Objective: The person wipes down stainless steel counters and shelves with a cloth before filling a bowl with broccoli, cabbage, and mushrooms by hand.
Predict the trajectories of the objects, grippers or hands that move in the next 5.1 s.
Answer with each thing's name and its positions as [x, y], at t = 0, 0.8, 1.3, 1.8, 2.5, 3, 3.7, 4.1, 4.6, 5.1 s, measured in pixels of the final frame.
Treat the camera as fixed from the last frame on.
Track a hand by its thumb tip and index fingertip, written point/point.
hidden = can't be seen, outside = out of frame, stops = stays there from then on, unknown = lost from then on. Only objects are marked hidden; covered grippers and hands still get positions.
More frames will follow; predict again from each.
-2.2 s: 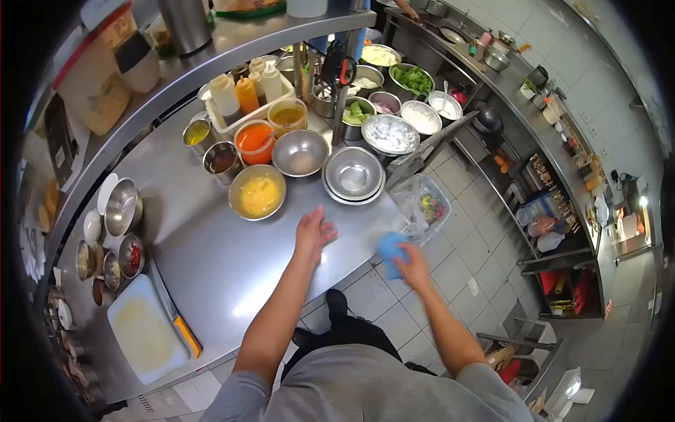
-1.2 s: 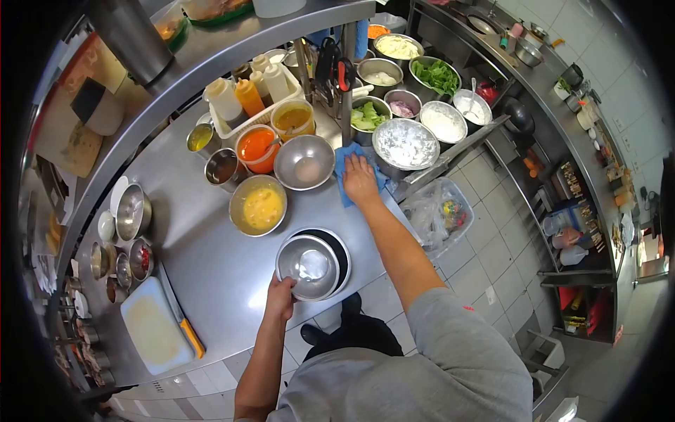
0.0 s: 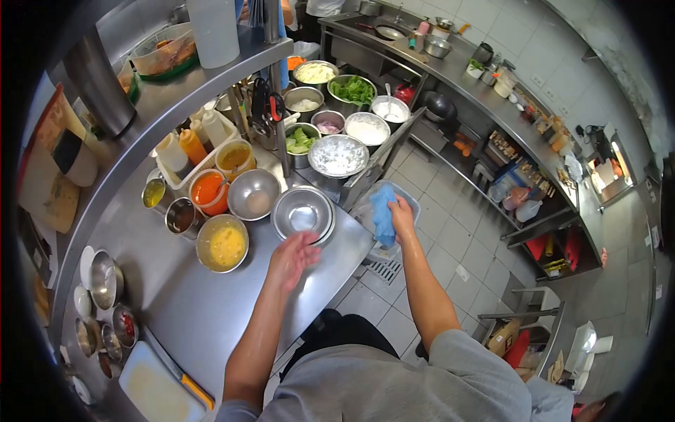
blue cleaning cloth: [384, 214] [379, 171] [377, 157] [415, 143] [430, 117] [409, 166] [363, 187] [375, 195] [391, 170] [414, 138]
flour-coated steel bowl: [339, 156] [331, 154] [325, 140] [333, 157] [338, 155] stops
left hand: [300, 236]/[309, 234] [313, 159]/[304, 155] [306, 146]/[298, 141] [313, 159]/[309, 154] [311, 175]/[298, 170] [314, 241]/[307, 238] [321, 308]/[317, 303] [307, 362]/[303, 357] [331, 314]/[327, 311] [344, 296]/[339, 293]
right hand: [389, 203]/[391, 194] [377, 168]/[368, 159] [381, 159]/[376, 154] [418, 137]/[411, 127] [428, 107]/[423, 104] [415, 157]/[415, 151] [368, 194]/[377, 178] [380, 194]/[382, 182] [397, 166]/[399, 161] [424, 136]/[426, 133]

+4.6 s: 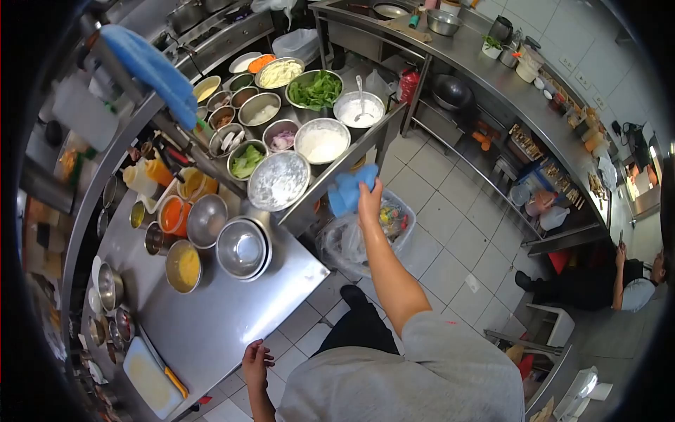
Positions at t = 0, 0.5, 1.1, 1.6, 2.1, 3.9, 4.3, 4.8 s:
blue cleaning cloth: [352, 189] [386, 152] [402, 138] [326, 255] [229, 371] [152, 419] [133, 367] [116, 335]
left hand: [262, 348]/[262, 343] [279, 331]/[278, 326] [275, 338]/[274, 333] [293, 398]/[292, 394] outside outside outside outside
right hand: [358, 185]/[365, 176] [399, 142]/[406, 138] [403, 129]/[412, 125] [316, 267]/[312, 248] [227, 400]/[215, 393] outside [127, 391]/[123, 385] [107, 357]/[104, 350]

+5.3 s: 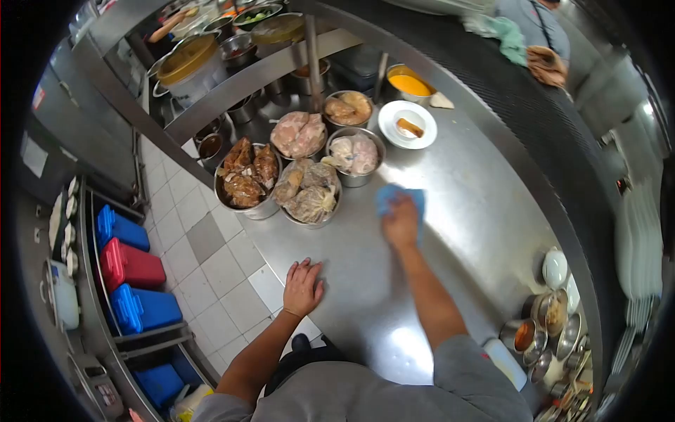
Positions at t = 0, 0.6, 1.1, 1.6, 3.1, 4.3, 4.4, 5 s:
blue cleaning cloth: [401, 205] [414, 373] [343, 394] outside outside stops
left hand: [321, 283]/[319, 265] [315, 295]/[319, 276] outside outside outside outside outside outside
right hand: [389, 217]/[390, 203] [399, 407]/[406, 400] outside outside unknown

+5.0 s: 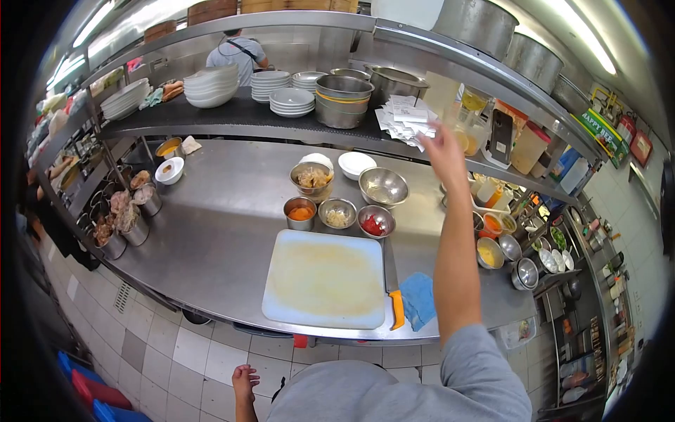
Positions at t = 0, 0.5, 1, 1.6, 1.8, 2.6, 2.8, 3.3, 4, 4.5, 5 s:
blue cleaning cloth: [419, 299] [418, 298] [428, 284] [479, 306] [471, 321] [218, 303] [223, 290] [193, 236] [148, 279] [235, 212] [160, 285]
left hand: [247, 368]/[248, 367] [257, 371]/[258, 371] [259, 396]/[259, 396] outside outside outside outside [179, 419]/outside [165, 397]/[168, 399] [132, 345]/[135, 347] [147, 383]/[150, 385]
right hand: [417, 144]/[424, 133] [424, 308]/[431, 290] [425, 293]/[426, 279] [477, 309]/[478, 298] [470, 326]/[474, 314] [219, 324]/[227, 299] [212, 299]/[222, 278] [172, 237]/[177, 226] [139, 274]/[132, 273] [215, 208]/[221, 201] [152, 294]/[145, 281]

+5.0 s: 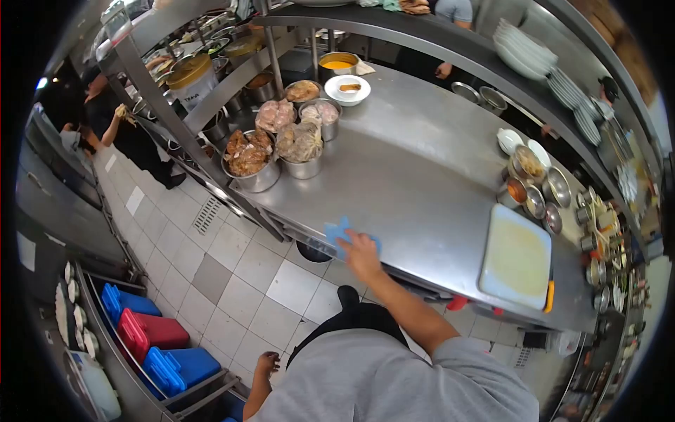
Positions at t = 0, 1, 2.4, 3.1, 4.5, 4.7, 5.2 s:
blue cleaning cloth: [349, 241] [451, 406] [572, 300] [590, 300] [596, 336] [597, 337] [584, 338]
left hand: [277, 352]/[277, 352] [335, 351]/[332, 350] [571, 319]/[572, 305] [586, 310]/[589, 300] [590, 337]/[596, 338] [592, 338]/[594, 340] [579, 338]/[582, 338]
right hand: [351, 258]/[344, 240] [457, 395]/[456, 400] [516, 399]/[514, 398] [525, 408]/[522, 408] [529, 419]/[525, 420] outside outside

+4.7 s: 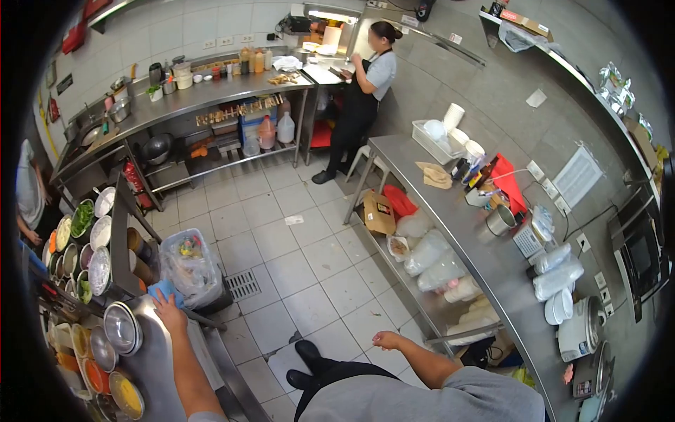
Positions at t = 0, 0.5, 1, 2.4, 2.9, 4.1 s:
blue cleaning cloth: [166, 294] [197, 367] outside outside outside outside
left hand: [175, 312]/[172, 298] [209, 386]/[204, 377] outside outside outside outside
right hand: [372, 345]/[373, 343] [387, 335]/[386, 327] [474, 266]/[473, 251] [397, 382]/[388, 379] [333, 387]/[328, 382] outside

